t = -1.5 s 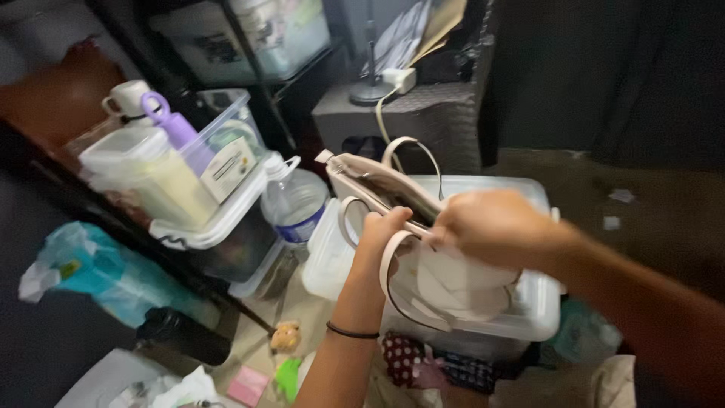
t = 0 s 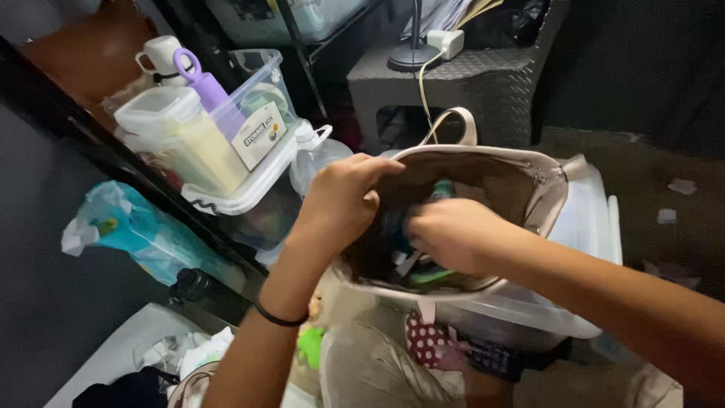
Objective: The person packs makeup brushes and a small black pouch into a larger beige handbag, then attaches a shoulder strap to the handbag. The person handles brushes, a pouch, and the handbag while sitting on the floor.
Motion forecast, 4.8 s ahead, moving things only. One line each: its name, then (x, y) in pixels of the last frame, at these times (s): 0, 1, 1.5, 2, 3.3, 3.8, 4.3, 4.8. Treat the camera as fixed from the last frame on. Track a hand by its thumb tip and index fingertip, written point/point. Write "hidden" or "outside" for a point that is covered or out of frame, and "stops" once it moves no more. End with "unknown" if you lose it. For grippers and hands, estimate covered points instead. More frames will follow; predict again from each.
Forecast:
beige handbag: (453, 227) (432, 213) (424, 195) (428, 207) (435, 207) (431, 204) (431, 206) (439, 208)
small blue bottle with white cap: hidden (427, 185) (451, 186) (469, 189) hidden hidden (436, 202) hidden
small pale pink box: hidden (413, 233) (413, 233) (413, 233) (413, 233) (409, 208) hidden hidden
left hand: (371, 195)/(399, 166) (363, 176)/(370, 154) (363, 164)/(368, 143) (370, 182)/(378, 157) (371, 170)/(374, 149) (366, 164)/(367, 145) (370, 164)/(368, 146) (380, 168)/(378, 149)
right hand: (426, 250)/(434, 246) (436, 216)/(416, 185) (460, 206)/(445, 188) (472, 206)/(450, 194) (425, 233)/(424, 228) (419, 213)/(400, 196) (472, 176)/(464, 163) (448, 209)/(447, 207)

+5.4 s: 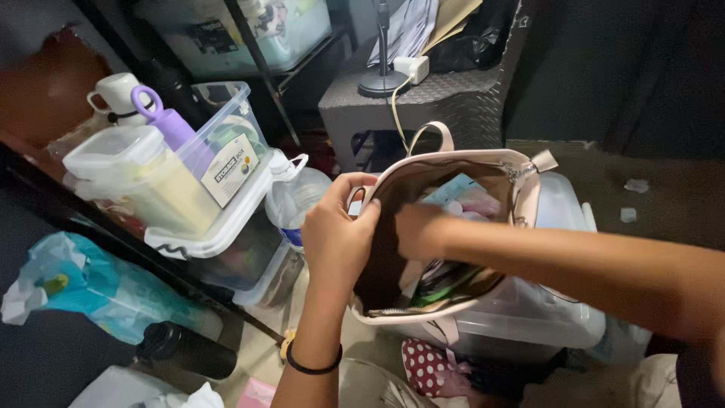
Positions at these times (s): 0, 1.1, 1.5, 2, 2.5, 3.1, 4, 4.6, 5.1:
beige handbag: (444, 238) (447, 245) (389, 245) (391, 247) (395, 255) (388, 254) (411, 258) (427, 256) (417, 246)
small blue bottle with white cap: hidden (399, 228) (560, 162) (483, 233) stops
small clear bottle with blue cap: hidden hidden (588, 136) (551, 207) (522, 261) stops
pink and white lotion bottle: (476, 211) (476, 211) (476, 211) (476, 211) (386, 236) (456, 222) (526, 206) stops
left hand: (375, 201)/(371, 181) (361, 193)/(366, 173) (308, 188)/(320, 172) (314, 208)/(318, 197) (329, 225)/(328, 214) (331, 221)/(328, 210) (352, 228)/(350, 215) (373, 229)/(368, 214) (359, 218)/(351, 204)
right hand: (407, 248)/(409, 237) (445, 231)/(410, 213) (559, 210)/(557, 167) (512, 238)/(502, 207) (386, 247)/(387, 220) (464, 255)/(438, 195) (542, 190)/(522, 161) outside (602, 332)/(577, 306)

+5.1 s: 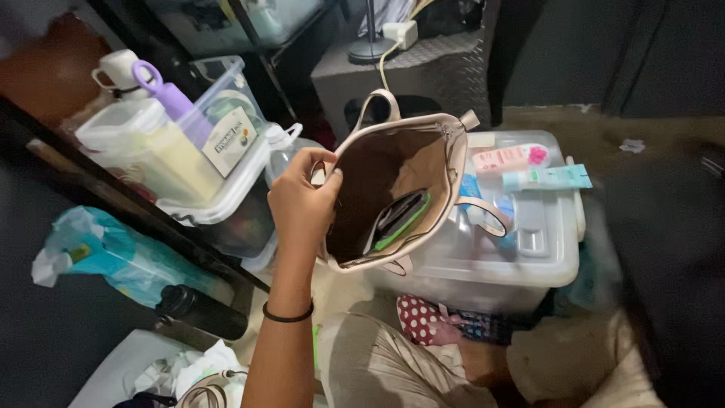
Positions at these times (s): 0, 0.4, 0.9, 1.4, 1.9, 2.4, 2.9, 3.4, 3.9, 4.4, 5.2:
beige handbag: (393, 193) (383, 191) (376, 190) (378, 181) (382, 192) (376, 199) (346, 171) (354, 221) (279, 361) (515, 342) (504, 354)
small black pouch: (674, 283) (421, 220) (370, 202) (358, 180) (357, 203) (358, 204) (340, 165) (330, 221) (270, 359) (500, 337) (478, 346)
left hand: (338, 168)/(331, 156) (321, 165)/(315, 152) (316, 156)/(311, 142) (316, 158)/(312, 144) (340, 154)/(341, 123) (360, 135)/(355, 137) (317, 132)/(313, 130) (364, 188)/(350, 189) (281, 309)/(268, 313) (490, 312)/(481, 305) outside/(478, 404)
right hand: (560, 262)/(546, 246) (425, 177)/(413, 191) (395, 162)/(388, 171) (356, 202)/(385, 173) (377, 192)/(349, 189) (368, 200)/(352, 202) (389, 175)/(389, 176) (379, 180)/(371, 183) (320, 345)/(319, 331) (534, 381)/(510, 363) (502, 354)/(479, 329)

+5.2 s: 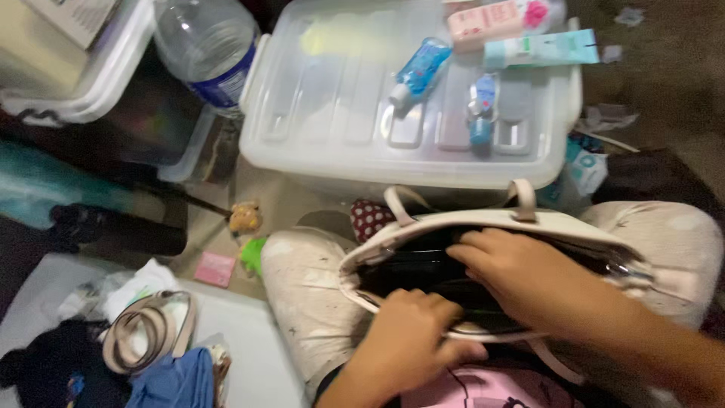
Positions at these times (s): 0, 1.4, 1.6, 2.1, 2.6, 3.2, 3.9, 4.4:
beige handbag: (481, 278) (502, 278) (508, 278) (505, 272) (503, 266) (496, 265) (506, 277) (496, 264)
small black pouch: (453, 272) (484, 249) (486, 270) stops
light teal tube: (540, 50) (540, 50) (540, 50) (540, 50) (540, 50) (540, 50) (529, 69) (506, 204)
pink and white lotion bottle: (498, 19) (498, 19) (498, 19) (510, 25) outside (472, 116) (416, 243) hidden
left hand: (477, 352)/(448, 330) (380, 247)/(397, 236) (383, 243)/(400, 232) (375, 248)/(401, 227) (369, 250)/(402, 221) (377, 242)/(403, 217) (393, 233)/(403, 229) (421, 254)/(433, 249)
right hand: (479, 278)/(454, 251) (452, 312)/(428, 280) (468, 139)/(452, 132) (556, 40)/outside outside (445, 263)/(405, 237) (546, 85)/(531, 32) (537, 195)/(522, 166)

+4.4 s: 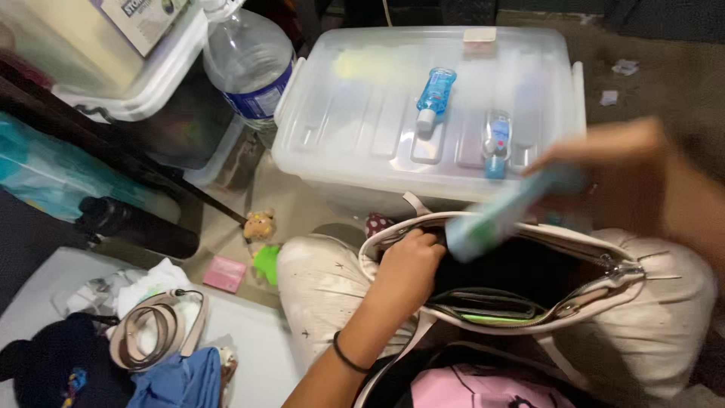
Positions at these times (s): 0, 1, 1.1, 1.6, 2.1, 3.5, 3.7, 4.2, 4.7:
beige handbag: (498, 274) (506, 277) (504, 278) (496, 273) (488, 272) (484, 264) (484, 264) (482, 269) (480, 272)
small blue bottle with white cap: (435, 97) (435, 97) (436, 92) (494, 205) (470, 239) (488, 231) stops
light teal tube: (512, 212) hidden hidden hidden hidden (472, 246) stops
left hand: (428, 262)/(439, 258) (436, 238)/(447, 226) (439, 237)/(448, 225) (451, 260)/(453, 250) (441, 262)/(446, 250) (486, 213)/(512, 210) (489, 212)/(516, 211) (476, 222)/(511, 215) (475, 221)/(506, 216)
right hand: (539, 206)/(526, 180) (481, 120)/(451, 115) (452, 128)/(415, 119) (504, 194)/(483, 181) (499, 268)/(499, 255) (549, 258)/(525, 244) (536, 256)/(529, 253) (533, 267)/(530, 266) (523, 252)/(505, 245)

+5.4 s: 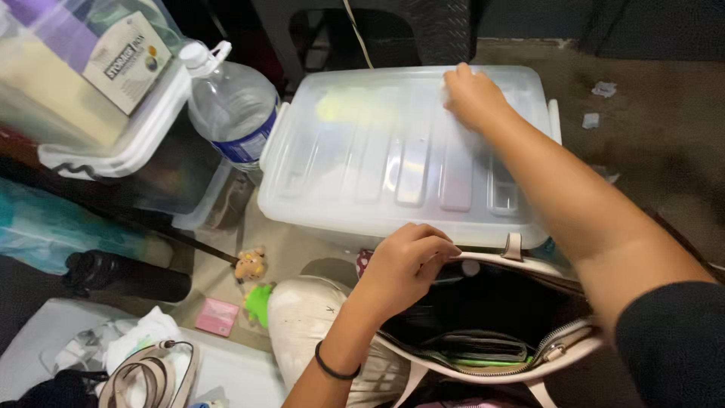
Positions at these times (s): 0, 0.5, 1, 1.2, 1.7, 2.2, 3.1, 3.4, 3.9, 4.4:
beige handbag: (487, 317) (481, 327) (494, 327) (488, 323) (472, 298) (465, 306) (473, 328) (468, 366) (370, 160) (370, 134)
small black pouch: (481, 308) (481, 308) (481, 308) (481, 308) (481, 308) (481, 308) (462, 316) (455, 326) (335, 123) (350, 110)
small blue bottle with white cap: (470, 269) (470, 269) (470, 269) (470, 269) (470, 269) (470, 269) hidden hidden (395, 129) hidden
light teal tube: (452, 292) (452, 292) (452, 292) (452, 292) (452, 292) (452, 292) hidden hidden (355, 105) (375, 94)
pink and white lotion bottle: hidden hidden hidden hidden hidden (406, 292) hidden hidden (320, 68) (360, 63)
small pale pink box: (451, 88) (439, 114) (438, 141) (468, 187) hidden hidden hidden hidden (428, 174) hidden
left hand: (447, 256)/(456, 252) (452, 303)/(462, 294) (443, 311)/(453, 301) (433, 301)/(442, 292) (466, 281)/(482, 270) (452, 384)/(453, 345) (456, 335)/(443, 327) (431, 363)/(418, 350) (290, 119)/(279, 99) (252, 66)/(250, 20)
right hand: (451, 102)/(450, 85) (438, 131)/(437, 100) (427, 158)/(436, 128) (474, 198)/(473, 184) (528, 296)/(519, 289) (521, 306)/(513, 304) (486, 302)/(491, 298) (462, 325)/(476, 310) (393, 97)/(404, 89) (383, 90)/(394, 66)

